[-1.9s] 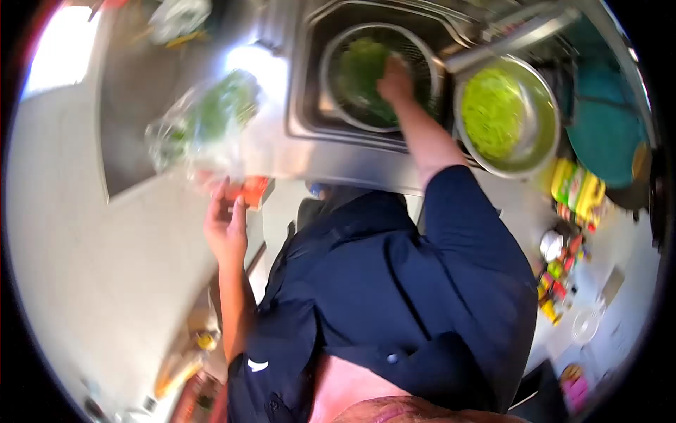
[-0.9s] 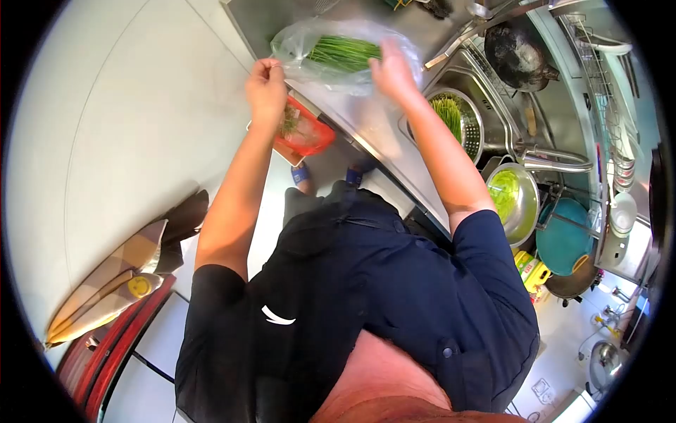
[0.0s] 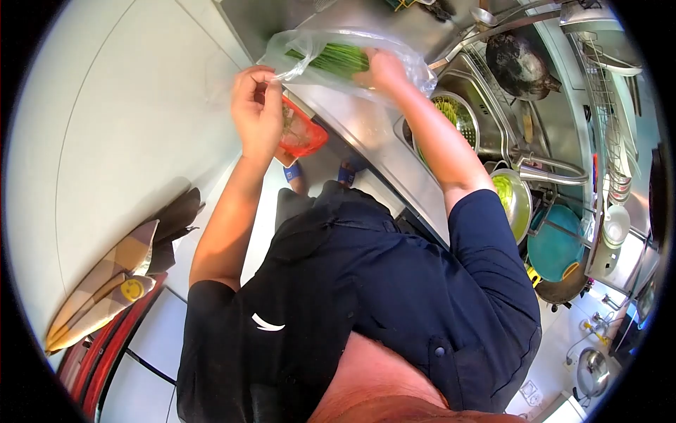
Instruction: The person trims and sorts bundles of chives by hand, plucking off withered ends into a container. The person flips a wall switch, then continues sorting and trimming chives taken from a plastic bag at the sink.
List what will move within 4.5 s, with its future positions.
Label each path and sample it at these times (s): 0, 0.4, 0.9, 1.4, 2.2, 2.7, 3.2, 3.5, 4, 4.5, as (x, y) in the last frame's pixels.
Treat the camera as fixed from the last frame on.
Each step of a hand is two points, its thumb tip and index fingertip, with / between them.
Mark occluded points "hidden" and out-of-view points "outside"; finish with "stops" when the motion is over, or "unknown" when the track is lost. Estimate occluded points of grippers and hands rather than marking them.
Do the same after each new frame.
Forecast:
clear plastic bag: (343, 63) (347, 57) (343, 56) (340, 63) (339, 73) (342, 70) (341, 73) (338, 77) (348, 78) (343, 78)
left hand: (275, 82)/(274, 77) (298, 94)/(300, 78) (346, 104)/(355, 78) (329, 112)/(332, 108) (325, 114)/(328, 109) (324, 112)/(324, 113) (324, 116)/(325, 115) (326, 119)/(323, 120) (330, 119)/(332, 114) (331, 124)/(329, 125)
right hand: (359, 77)/(364, 55) (366, 71)/(369, 49) (368, 69)/(371, 48) (361, 87)/(362, 70) (364, 86)/(365, 70) (367, 68)/(371, 59) (365, 76)/(370, 64) (367, 89)/(370, 83) (362, 89)/(360, 86) (364, 92)/(364, 84)

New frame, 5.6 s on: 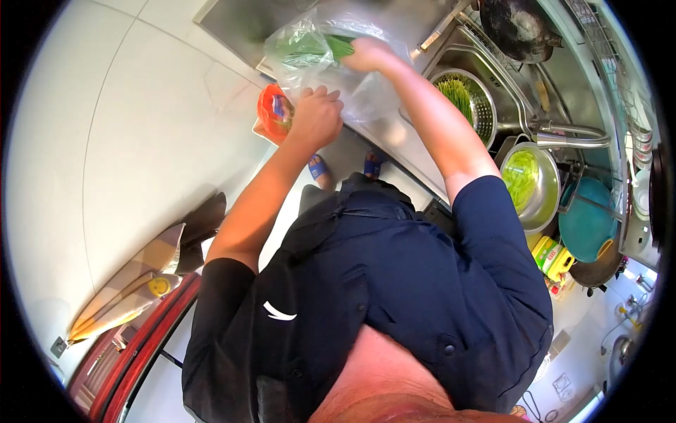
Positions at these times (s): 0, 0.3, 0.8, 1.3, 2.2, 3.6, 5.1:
clear plastic bag: (330, 68) (326, 63) (325, 68) (340, 62) (346, 73) stops
bunch of green chives: (330, 47) (338, 31) (345, 54) (405, 23) (463, 18) (343, 69) (351, 96)
left hand: (336, 117)/(334, 112) (344, 122)/(342, 120) (331, 107)/(329, 103) (342, 116)/(338, 114) (374, 114)/(364, 103) (366, 135)/(370, 118) (316, 152)/(356, 126)
right hand: (344, 61)/(355, 57) (334, 39)/(341, 44) (352, 71)/(353, 79) (404, 41)/(393, 49) (440, 75)/(425, 75) (397, 85)/(343, 85) (350, 97)/(326, 77)

